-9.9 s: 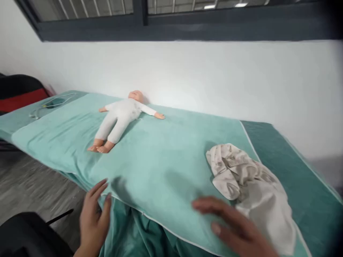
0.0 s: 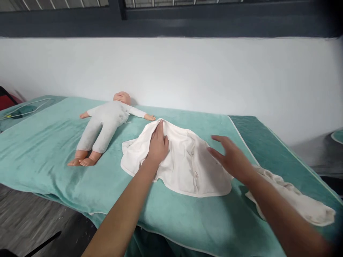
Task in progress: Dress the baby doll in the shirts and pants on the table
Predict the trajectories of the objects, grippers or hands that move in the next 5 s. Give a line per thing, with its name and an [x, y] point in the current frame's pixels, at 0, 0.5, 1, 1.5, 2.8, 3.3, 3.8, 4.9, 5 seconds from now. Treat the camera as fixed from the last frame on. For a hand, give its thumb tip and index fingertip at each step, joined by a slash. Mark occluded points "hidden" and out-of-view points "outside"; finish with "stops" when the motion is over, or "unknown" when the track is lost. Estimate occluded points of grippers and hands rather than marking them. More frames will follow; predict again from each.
white printed baby shirt: [178, 157] [181, 157] [201, 147] [191, 144] [182, 145] [183, 142] [183, 144] [192, 145] [192, 145]
left hand: [166, 137]/[163, 120] [168, 139]/[169, 124] [169, 143]/[179, 123] [174, 135]/[175, 122] [171, 128]/[168, 124] [174, 150]/[174, 143] [166, 162]/[165, 163] [128, 127]/[130, 119] [133, 127]/[136, 120]
right hand: [211, 148]/[213, 138] [209, 131]/[205, 127] [290, 143]/[275, 124] [221, 127]/[218, 118] [190, 130]/[198, 125] [188, 152]/[188, 142] [202, 164]/[207, 170] [164, 133]/[165, 124] [164, 132]/[164, 125]

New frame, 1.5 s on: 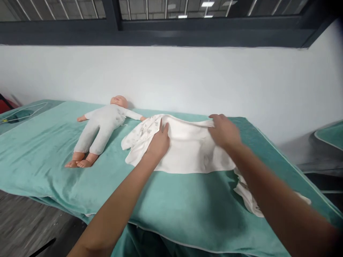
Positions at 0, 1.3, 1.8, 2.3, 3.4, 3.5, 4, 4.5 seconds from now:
white printed baby shirt: [185, 145] [177, 145] [178, 143] [177, 145] [181, 143] [181, 143] [183, 143] [180, 144]
left hand: [167, 136]/[169, 124] [166, 130]/[163, 126] [169, 151]/[168, 144] [160, 162]/[160, 163] [125, 130]/[127, 122] [129, 129]/[132, 123] [150, 138]/[149, 139] [139, 134]/[139, 134]
right hand: [211, 129]/[208, 120] [184, 132]/[191, 127] [181, 152]/[182, 143] [194, 163]/[199, 169] [159, 134]/[160, 127] [159, 134]/[159, 127] [164, 129]/[163, 127] [156, 137]/[154, 126]

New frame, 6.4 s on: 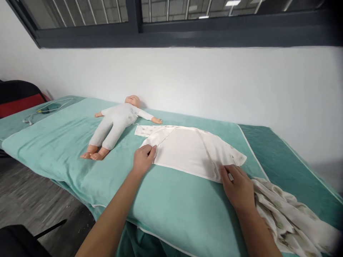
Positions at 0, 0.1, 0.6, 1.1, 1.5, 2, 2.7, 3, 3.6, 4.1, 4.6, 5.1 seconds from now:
baby doll with white cloth body: [121, 119] [121, 119] [120, 117] [127, 118] [164, 128] [188, 144] [193, 148] [196, 146] [195, 147] [193, 146] [192, 142] [183, 138]
white printed baby shirt: [189, 151] [183, 149] [154, 136] [154, 136] [154, 136] [154, 136] [157, 145] [169, 149] [166, 148] [167, 147] [163, 145] [159, 144]
left hand: [154, 146]/[149, 156] [152, 144]/[149, 154] [106, 122]/[103, 117] [116, 115]/[123, 122] [152, 127]/[158, 128] [173, 143]/[178, 144] [170, 137]/[175, 135] [161, 131]/[160, 131] [155, 124]/[154, 128] [161, 126]/[162, 130] [164, 126]/[163, 131] [171, 124]/[169, 125]
right hand: [220, 167]/[221, 173] [209, 158]/[209, 161] [139, 108]/[146, 106] [132, 100]/[139, 102] [167, 103]/[175, 103] [196, 119]/[201, 115] [167, 128]/[168, 126] [169, 125]/[172, 123] [169, 128]/[175, 131] [179, 122]/[178, 121] [214, 134]/[214, 134] [199, 134]/[199, 128]

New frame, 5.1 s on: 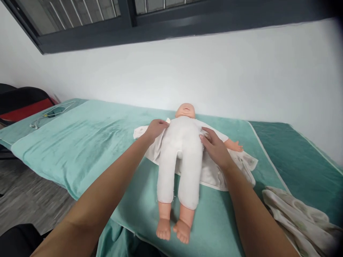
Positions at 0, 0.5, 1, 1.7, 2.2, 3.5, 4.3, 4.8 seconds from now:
white printed baby shirt: [155, 147] [173, 147] [174, 146] [174, 140] [173, 142] [171, 142] [171, 142] [174, 142]
left hand: [170, 125]/[168, 126] [189, 116]/[191, 117] [181, 120]/[177, 121] [166, 154]/[169, 151] [147, 144]/[146, 134] [132, 139]/[135, 130] [132, 137]/[135, 131] [131, 136]/[134, 130]
right hand: [200, 135]/[201, 128] [198, 138]/[196, 131] [198, 138]/[198, 128] [198, 139]/[198, 130] [198, 139]/[198, 130] [233, 138]/[236, 135] [235, 130]/[231, 131] [233, 136]/[229, 142]

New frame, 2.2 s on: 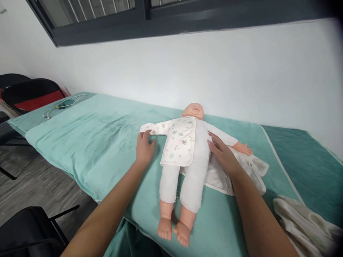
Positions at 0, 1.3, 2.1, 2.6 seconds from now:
left hand: [153, 141]/[153, 131] [139, 136]/[142, 127] [139, 133]/[142, 128] [138, 133]/[141, 127]
right hand: [207, 141]/[207, 131] [245, 142]/[248, 139] [248, 133]/[243, 135] [244, 140]/[240, 146]

